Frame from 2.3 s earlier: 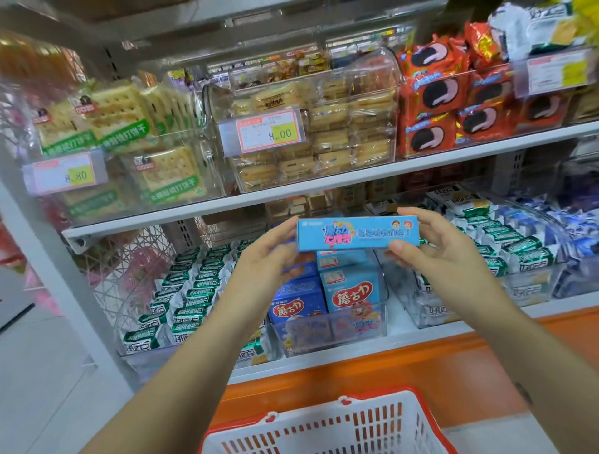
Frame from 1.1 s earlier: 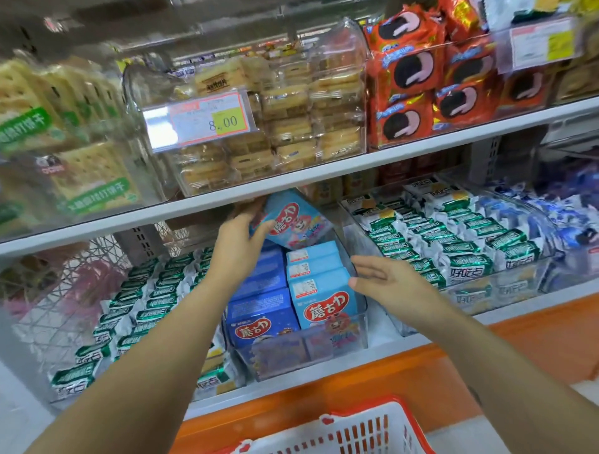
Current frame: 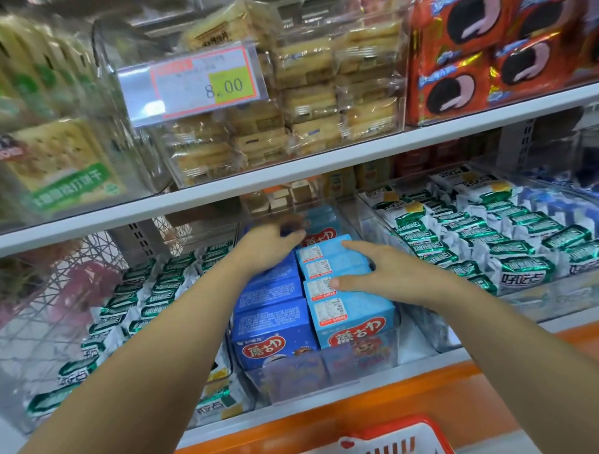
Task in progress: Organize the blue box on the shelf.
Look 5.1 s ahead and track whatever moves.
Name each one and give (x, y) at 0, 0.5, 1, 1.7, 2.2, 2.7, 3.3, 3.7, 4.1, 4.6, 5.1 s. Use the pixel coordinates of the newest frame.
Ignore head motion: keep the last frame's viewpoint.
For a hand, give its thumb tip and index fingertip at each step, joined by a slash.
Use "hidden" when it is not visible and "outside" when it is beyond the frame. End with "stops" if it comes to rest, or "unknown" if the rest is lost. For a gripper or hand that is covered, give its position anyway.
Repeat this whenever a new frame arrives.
light blue biscuit box: (319, 231) (324, 229) (307, 216) outside outside outside hidden hidden outside hidden hidden
left hand: (304, 231)/(307, 221) (317, 240)/(307, 221) (295, 224)/(290, 191) (235, 357)/(227, 301) (230, 448)/(236, 393) (239, 446)/(260, 421) outside outside outside outside outside/(272, 391)
right hand: (329, 279)/(339, 237) (331, 279)/(340, 237) (330, 277)/(339, 236) (382, 327)/(365, 273) (343, 422)/(327, 347) (373, 401)/(341, 354) outside/(287, 402) outside/(287, 439) outside/(312, 394) outside/(297, 404) outside/(275, 417)

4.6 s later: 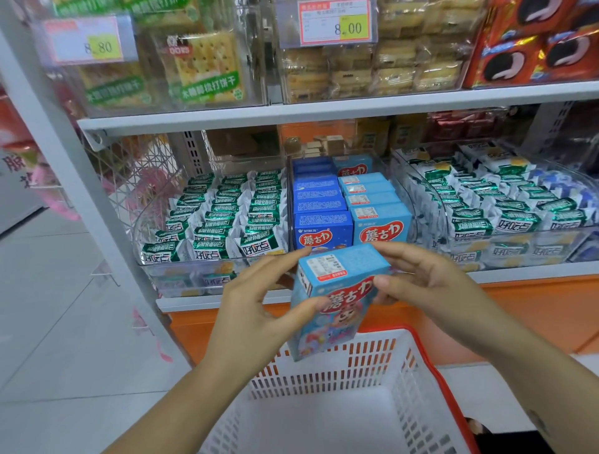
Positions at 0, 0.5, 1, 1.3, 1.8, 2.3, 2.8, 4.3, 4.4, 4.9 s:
light blue biscuit box: (337, 298) (365, 284) (362, 176) (362, 151) (369, 155) (359, 177) (358, 172) stops
light blue biscuit box: (354, 166) (354, 166) (354, 166) (354, 166) (354, 166) (354, 166) (354, 167) (317, 260) (328, 260) (348, 289)
left hand: (328, 301)/(325, 252) (340, 281)/(345, 236) (315, 201)/(329, 158) (332, 171)/(341, 136) (364, 160)/(363, 132) (360, 164)/(359, 159) (354, 168)/(349, 159) (286, 280)/(280, 234) (292, 287)/(281, 238) (307, 296)/(310, 280)
right hand: (379, 284)/(360, 244) (354, 276)/(364, 228) (409, 188)/(405, 164) (395, 188)/(394, 169) (385, 173)/(396, 134) (365, 184)/(364, 171) (365, 182)/(362, 167) (378, 259)/(371, 226) (385, 258)/(373, 219) (393, 250)/(376, 247)

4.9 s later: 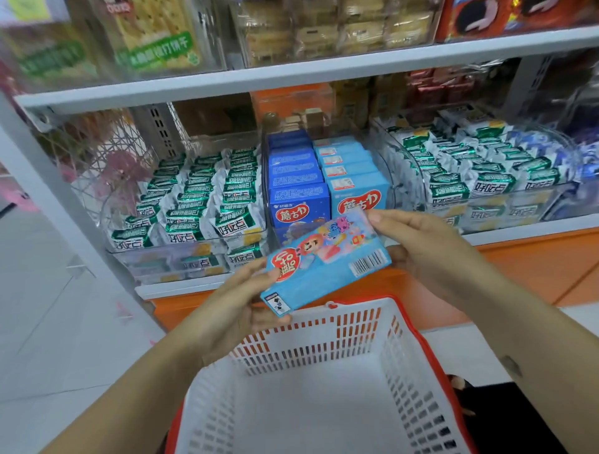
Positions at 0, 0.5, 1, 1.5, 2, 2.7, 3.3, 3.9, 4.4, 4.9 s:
light blue biscuit box: (326, 261) (303, 287) (313, 243) (310, 249) (312, 242) (339, 176) (330, 122) (321, 120) (328, 129) (328, 129)
left hand: (282, 270)/(287, 255) (302, 285)/(273, 225) (286, 279)/(277, 243) (265, 271)/(271, 238) (269, 267)/(269, 228) (274, 197)/(273, 172) (286, 190)/(284, 174) (285, 200)/(286, 181) (284, 199)/(286, 180) (287, 204)/(287, 181)
right hand: (366, 217)/(350, 217) (327, 272)/(314, 222) (356, 239)/(352, 216) (366, 214)/(342, 217) (374, 235)/(349, 206) (379, 183)/(395, 140) (355, 132)/(340, 105) (341, 126)/(322, 96) (315, 154)/(320, 129) (350, 196)/(329, 162)

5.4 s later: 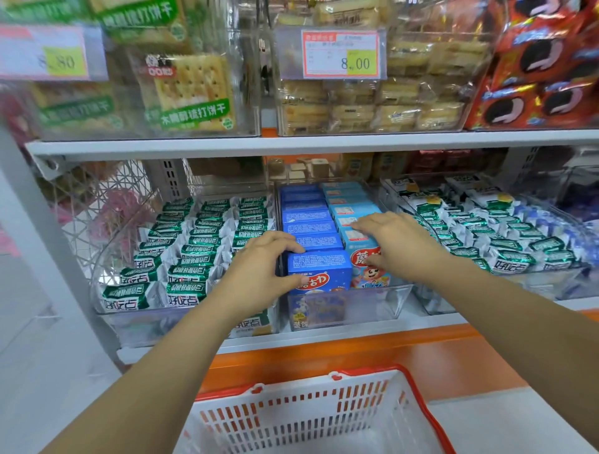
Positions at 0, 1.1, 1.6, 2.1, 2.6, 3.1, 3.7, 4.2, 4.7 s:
dark blue biscuit box: (319, 279) (318, 305) (325, 323) (331, 327) (336, 352) (319, 340) (310, 301) (315, 310) (322, 326)
left hand: (307, 276)/(305, 248) (264, 331)/(269, 295) (280, 351)/(289, 317) (282, 338)/(274, 305) (326, 392)/(314, 313) (299, 375)/(298, 314) (268, 352)/(267, 320) (279, 336)/(269, 299) (257, 324)/(273, 329)
right hand: (360, 255)/(349, 218) (360, 329)/(389, 286) (390, 322)/(374, 261) (378, 321)/(383, 302) (357, 371)/(354, 326) (365, 366)/(352, 307) (368, 340)/(373, 311) (379, 332)/(381, 277) (384, 313)/(377, 277)

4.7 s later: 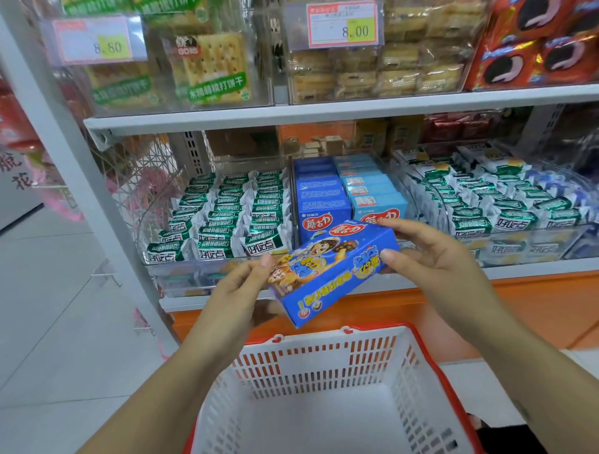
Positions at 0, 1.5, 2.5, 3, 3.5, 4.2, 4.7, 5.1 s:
dark blue biscuit box: (329, 270) (325, 289) (333, 260) (326, 272) (317, 251) (272, 220) (280, 235) (274, 231)
left hand: (274, 260)/(288, 271) (311, 299)/(313, 253) (271, 264)/(284, 265) (270, 256)/(276, 266) (324, 267)/(317, 220) (295, 273)/(295, 235) (294, 275)/(297, 239) (294, 275)/(297, 241)
right hand: (381, 252)/(375, 222) (360, 296)/(352, 257) (380, 251)/(376, 228) (376, 254)/(372, 247) (350, 265)/(335, 219) (336, 221)/(329, 198) (335, 201)/(330, 192) (326, 210)/(331, 199)

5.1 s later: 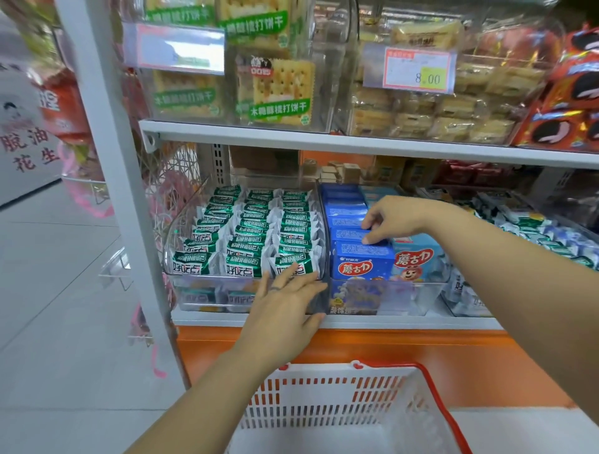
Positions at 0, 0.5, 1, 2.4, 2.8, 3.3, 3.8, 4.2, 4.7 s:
dark blue biscuit box: (354, 235) (353, 234) (369, 206) (353, 281) (349, 277) (343, 273) (367, 255) (356, 267) (360, 262)
left hand: (326, 304)/(331, 269) (326, 307)/(330, 272) (326, 297)/(331, 261) (344, 301)/(330, 229) (312, 263)/(305, 214) (293, 261)/(303, 256) (298, 258)/(320, 265) (310, 268)/(319, 261) (293, 258)/(296, 249)
right hand: (360, 240)/(362, 229) (360, 237)/(361, 222) (384, 196)/(380, 169) (399, 308)/(397, 273) (404, 277)/(404, 236) (403, 304)/(370, 239) (426, 236)/(402, 226) (403, 256)/(385, 270) (411, 232)/(407, 219)

